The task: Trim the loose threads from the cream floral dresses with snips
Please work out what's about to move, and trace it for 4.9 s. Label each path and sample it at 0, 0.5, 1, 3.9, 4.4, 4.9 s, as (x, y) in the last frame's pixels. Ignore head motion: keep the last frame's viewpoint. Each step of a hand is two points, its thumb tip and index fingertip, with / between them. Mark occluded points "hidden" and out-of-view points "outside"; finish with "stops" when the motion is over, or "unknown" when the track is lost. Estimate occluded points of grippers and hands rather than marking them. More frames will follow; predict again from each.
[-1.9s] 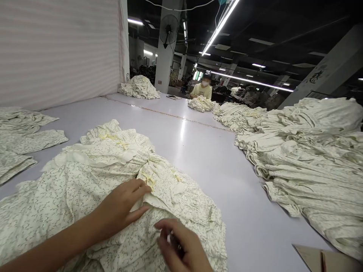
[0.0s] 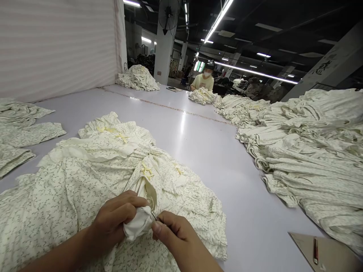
black metal thread snips: (157, 218) (163, 218) (179, 230) hidden (195, 243) (180, 236)
left hand: (140, 215)/(128, 229) (145, 218)/(133, 230) (143, 217)/(136, 233) (131, 188)/(141, 176) (149, 209)/(159, 197) (134, 202)/(142, 210)
right hand: (150, 224)/(156, 239) (150, 219)/(150, 217) (163, 225)/(170, 238) unknown

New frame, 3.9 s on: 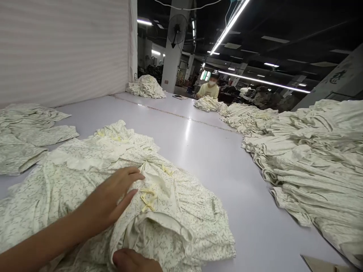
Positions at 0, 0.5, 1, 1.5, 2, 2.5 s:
black metal thread snips: hidden (190, 247) (176, 240) (170, 269) (171, 244) (173, 261)
left hand: (132, 188)/(143, 177) (149, 211)/(158, 200) (135, 200)/(142, 208) (139, 216)/(133, 223) (147, 228)/(140, 238) (144, 226)/(141, 236)

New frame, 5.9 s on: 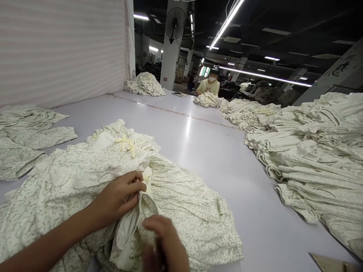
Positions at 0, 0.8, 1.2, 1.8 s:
black metal thread snips: (161, 255) (172, 250) (161, 250) (181, 214)
left hand: (136, 190)/(144, 194) (144, 234)/(161, 220) (135, 212)/(123, 225) (137, 222)/(127, 234)
right hand: (147, 241)/(142, 228) (168, 237)/(163, 236) (153, 251)/(149, 241) (166, 209)/(167, 221)

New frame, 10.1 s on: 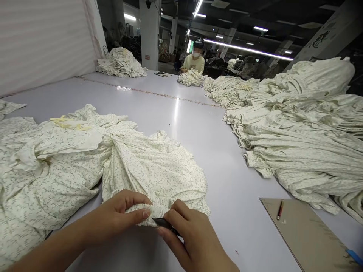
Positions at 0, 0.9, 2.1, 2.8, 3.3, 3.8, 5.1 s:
black metal thread snips: (166, 225) (170, 231) (184, 212) (157, 225) (158, 224) (215, 211) (166, 222)
cream floral garment with elastic band: (145, 189) (147, 189) (150, 184) (142, 196) (143, 194) (141, 172) (150, 188)
left hand: (153, 209)/(153, 210) (152, 207)/(153, 207) (144, 205)/(150, 202) (146, 200)/(144, 196) (145, 200)/(143, 199) (112, 193)/(124, 154) (155, 187)/(162, 194)
right hand: (161, 227)/(167, 234) (165, 231)/(168, 236) (171, 212)/(174, 220) (147, 229)/(144, 228) (146, 231)/(146, 228) (201, 210)/(212, 224) (160, 220)/(158, 220)

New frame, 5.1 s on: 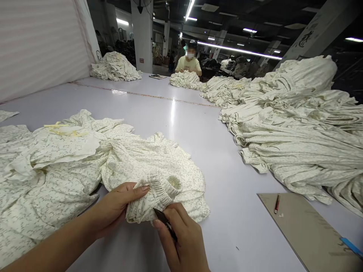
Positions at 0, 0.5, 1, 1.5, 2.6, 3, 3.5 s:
black metal thread snips: (165, 222) (162, 221) (186, 217) (212, 217) (178, 214) (194, 203) (173, 232)
cream floral garment with elastic band: (147, 189) (146, 189) (110, 172) (66, 151) stops
cream floral garment with elastic band: hidden hidden (157, 173) (157, 173) (147, 194) (151, 189) (156, 191)
right hand: (159, 220)/(157, 221) (156, 218)/(156, 217) (178, 213)/(177, 221) (203, 209)/(201, 218) (166, 212)/(174, 231) (178, 200)/(183, 197) (163, 235)/(168, 242)

